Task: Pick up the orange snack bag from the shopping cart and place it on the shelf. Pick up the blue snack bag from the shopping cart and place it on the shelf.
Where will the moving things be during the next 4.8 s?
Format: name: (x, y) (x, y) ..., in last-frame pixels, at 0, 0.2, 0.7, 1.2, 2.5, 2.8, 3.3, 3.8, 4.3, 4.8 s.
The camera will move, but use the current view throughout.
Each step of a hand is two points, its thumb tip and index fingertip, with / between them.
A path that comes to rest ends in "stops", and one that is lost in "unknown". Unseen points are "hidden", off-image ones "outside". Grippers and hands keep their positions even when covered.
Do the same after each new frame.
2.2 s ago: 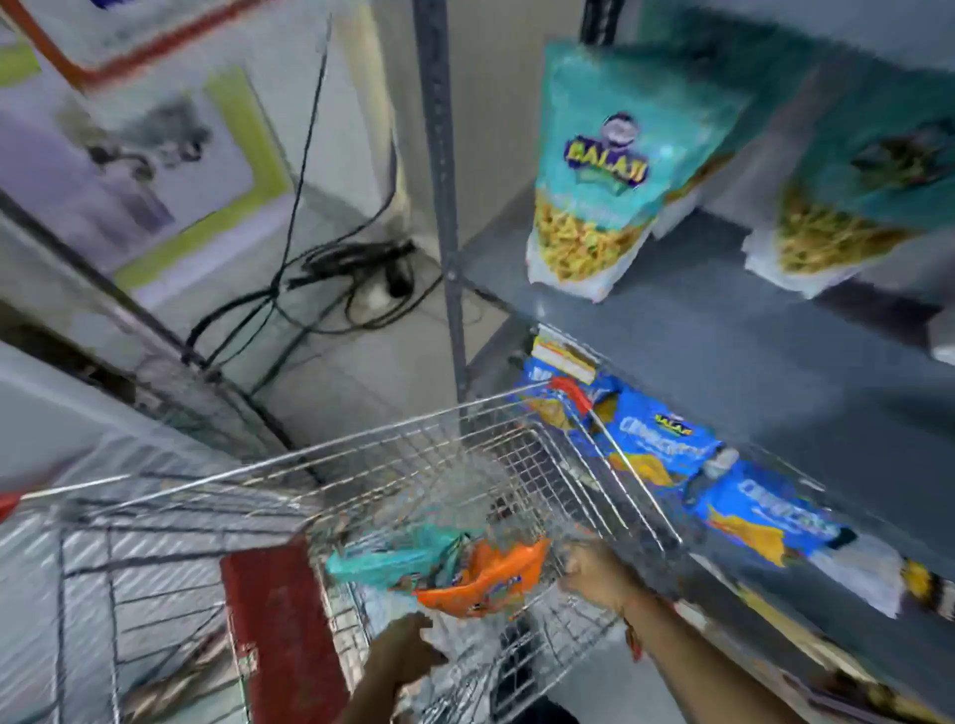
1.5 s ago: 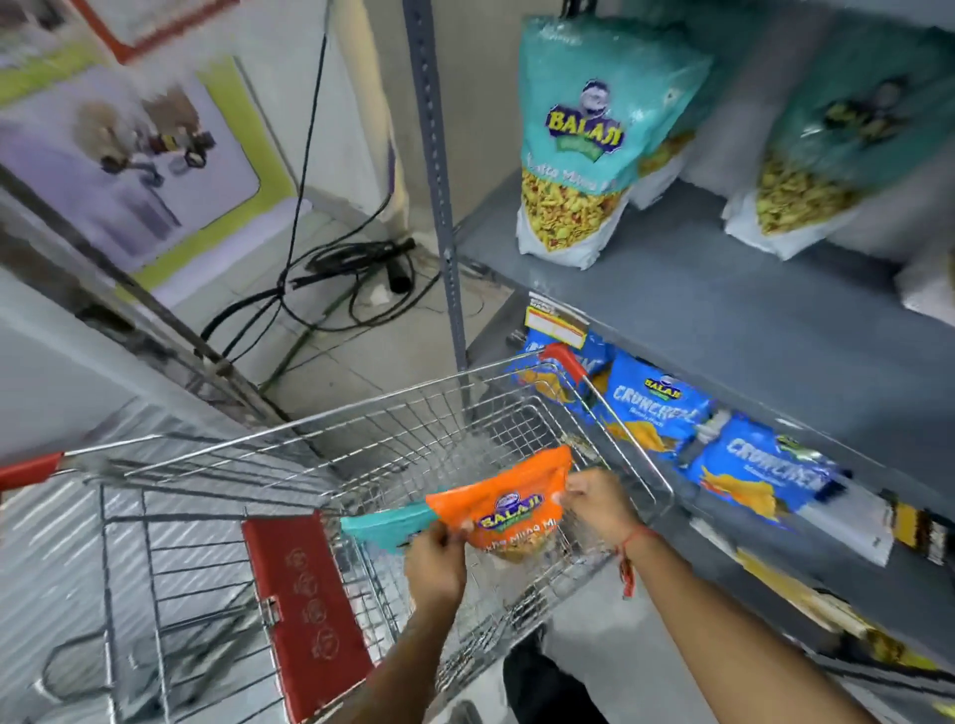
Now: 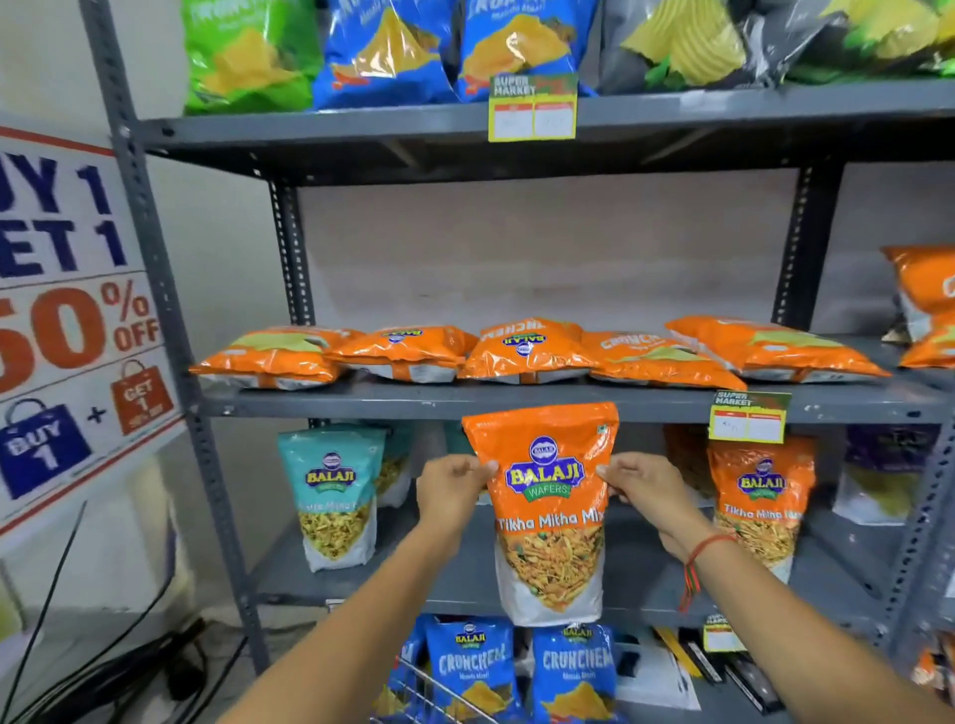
orange Balaji Tikha Mitha Mix pouch: (546, 512) (574, 513) (608, 498) (606, 498) hidden hidden (603, 505) stops
teal Balaji Khatta Mitha Mix pouch: hidden hidden hidden hidden outside outside (329, 677) (455, 432) (460, 488) (472, 503)
left hand: (496, 462)/(493, 484) (533, 478)/(534, 496) (577, 470)/(578, 479) (555, 479)/(541, 479) outside outside (248, 684)/(251, 698) (373, 379)/(377, 385) (395, 445)/(397, 456) (425, 470)/(426, 477)
right hand: (598, 468)/(597, 482) (618, 481)/(618, 495) (642, 478)/(642, 487) (633, 468)/(649, 465) outside outside (378, 640)/(386, 656) (509, 378)/(520, 401) (508, 443)/(508, 460) (510, 476)/(513, 492)

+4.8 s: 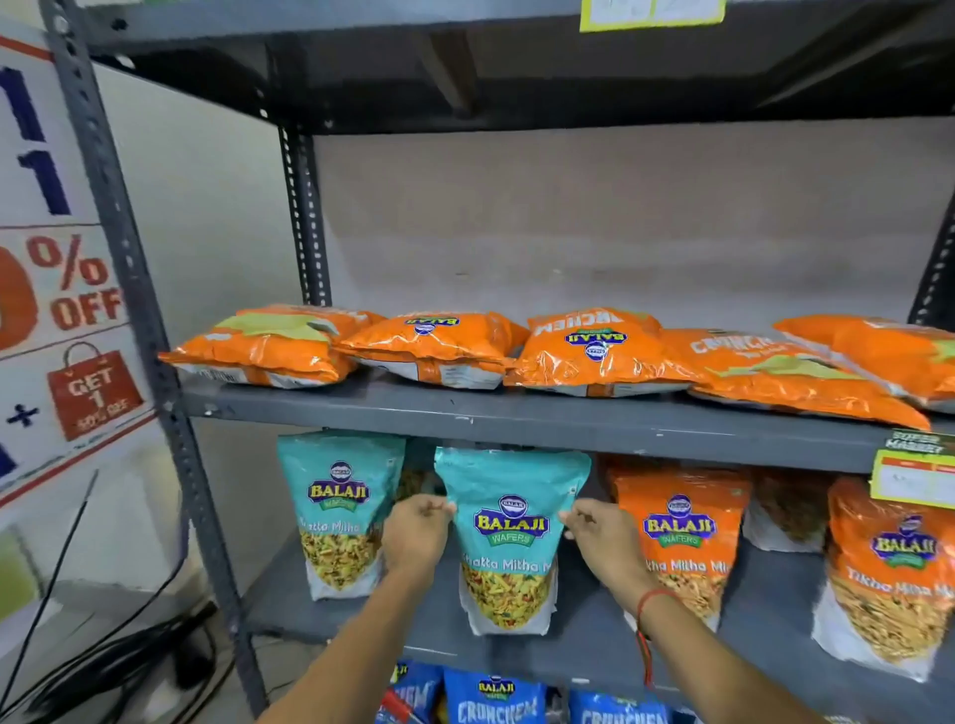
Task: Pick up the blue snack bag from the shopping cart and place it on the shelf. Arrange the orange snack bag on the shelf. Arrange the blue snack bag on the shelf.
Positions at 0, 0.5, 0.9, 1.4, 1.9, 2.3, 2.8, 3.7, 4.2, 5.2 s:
orange Balaji Tikha Mitha Mix pouch: (895, 578) (895, 578) (895, 578) (895, 578) (895, 578) (895, 578) (895, 578) (899, 577) (914, 573) hidden
left hand: (453, 499)/(453, 508) (500, 561)/(467, 539) (494, 611)/(469, 578) (513, 579)/(498, 573) (655, 645)/(619, 609) (674, 618)/(634, 588) (706, 630)/(697, 613) (872, 650)/(825, 614) (740, 694)/(696, 651) (341, 589)/(322, 570)
right hand: (563, 514)/(568, 537) (540, 571)/(549, 538) (511, 624)/(524, 575) (535, 614)/(568, 557) (720, 641)/(751, 608) (692, 639)/(698, 605) (744, 653)/(779, 605) (907, 667)/(906, 630) (843, 705)/(883, 673) (354, 593)/(371, 557)

